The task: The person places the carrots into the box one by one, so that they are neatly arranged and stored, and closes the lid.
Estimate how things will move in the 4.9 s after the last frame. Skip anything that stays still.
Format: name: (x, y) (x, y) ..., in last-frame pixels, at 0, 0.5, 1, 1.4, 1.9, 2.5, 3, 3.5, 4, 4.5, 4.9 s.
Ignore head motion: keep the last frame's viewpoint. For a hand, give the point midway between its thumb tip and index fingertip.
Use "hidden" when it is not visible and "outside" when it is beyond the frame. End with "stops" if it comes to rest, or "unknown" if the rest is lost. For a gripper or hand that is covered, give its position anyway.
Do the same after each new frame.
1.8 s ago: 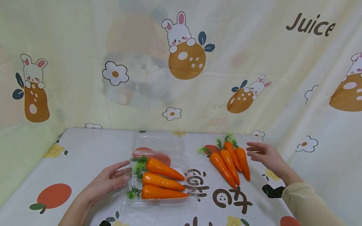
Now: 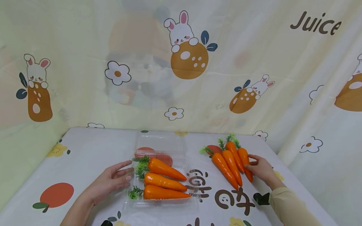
orange toy carrot: (245, 163) (246, 162) (253, 159) (256, 155) (245, 147) (223, 151) (204, 160) (185, 172) (173, 182) (167, 184) (166, 181)
right hand: (250, 159) (251, 159) (258, 156) (261, 153) (250, 146) (230, 150) (214, 158) (197, 169) (186, 177) (180, 180) (178, 177)

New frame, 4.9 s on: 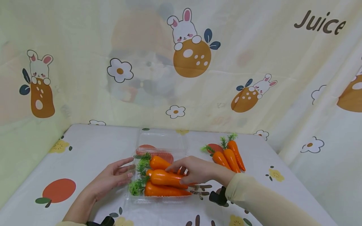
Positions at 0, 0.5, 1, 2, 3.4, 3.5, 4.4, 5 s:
right hand: (179, 175) (176, 176) (176, 177) (176, 178) (223, 150) (226, 149) (246, 147) (245, 147)

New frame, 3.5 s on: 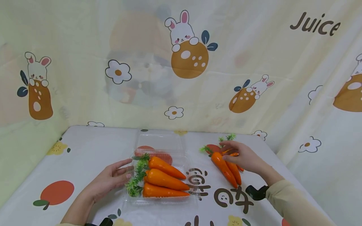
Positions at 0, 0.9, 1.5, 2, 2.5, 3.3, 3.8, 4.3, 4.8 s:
orange toy carrot: (234, 155) (234, 155) (234, 155) (234, 155) (234, 154) (235, 153) (235, 153) (241, 150) (239, 146)
right hand: (225, 150) (244, 147) (243, 147) (243, 151) (240, 153) (240, 154) (241, 154) (247, 151) (245, 148)

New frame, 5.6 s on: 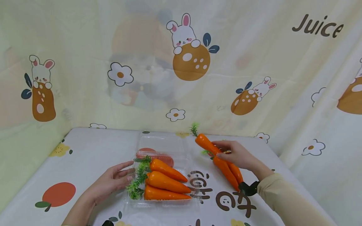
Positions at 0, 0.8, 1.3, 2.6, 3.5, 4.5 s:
orange toy carrot: (209, 146) (183, 154) (174, 159) (165, 168) stops
right hand: (218, 148) (196, 156) (186, 159) (178, 167) (178, 169) (182, 168)

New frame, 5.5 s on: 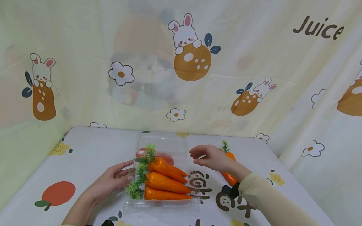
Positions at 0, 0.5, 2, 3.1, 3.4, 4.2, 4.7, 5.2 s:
orange toy carrot: (231, 157) (231, 157) (231, 157) (237, 168) (236, 168) (241, 163) (235, 156) (217, 151)
right hand: (197, 157) (216, 153) (241, 158) (237, 162) (238, 162) (242, 157) (236, 150) (221, 145)

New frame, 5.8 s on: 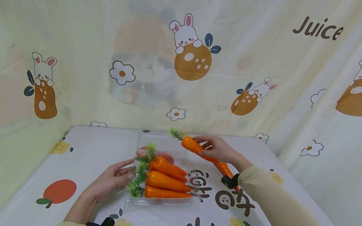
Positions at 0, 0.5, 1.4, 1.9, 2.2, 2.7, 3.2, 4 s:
orange toy carrot: (197, 148) (184, 152) (172, 154) (169, 155) stops
right hand: (201, 145) (189, 149) (177, 150) (173, 152) (172, 153) (172, 153) (174, 152) (186, 148)

